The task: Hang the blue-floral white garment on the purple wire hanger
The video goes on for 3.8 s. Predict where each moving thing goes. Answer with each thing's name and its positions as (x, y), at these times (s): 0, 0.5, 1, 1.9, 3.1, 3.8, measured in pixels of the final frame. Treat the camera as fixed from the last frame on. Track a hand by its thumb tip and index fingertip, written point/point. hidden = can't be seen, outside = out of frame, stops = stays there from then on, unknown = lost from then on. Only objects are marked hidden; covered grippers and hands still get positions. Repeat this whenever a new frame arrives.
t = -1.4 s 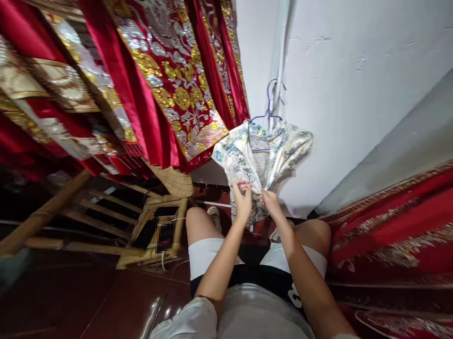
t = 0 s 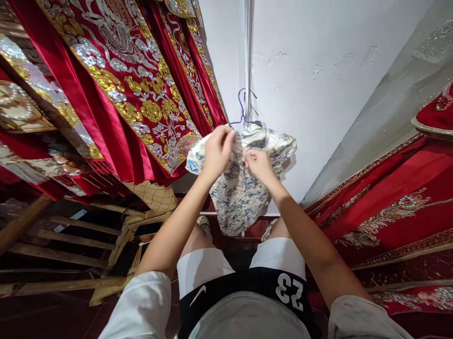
blue-floral white garment: (241, 179) (246, 181) (259, 206) (248, 197) (254, 179) (247, 179)
purple wire hanger: (244, 128) (244, 128) (244, 128) (244, 128) (244, 128) (216, 129)
left hand: (229, 129)/(229, 136) (205, 179)/(208, 175) (264, 192)/(266, 194) (216, 191)/(213, 197) (211, 132)/(217, 129) (210, 123)/(211, 136)
right hand: (242, 154)/(243, 164) (257, 194)/(258, 204) (258, 177)/(249, 190) unknown

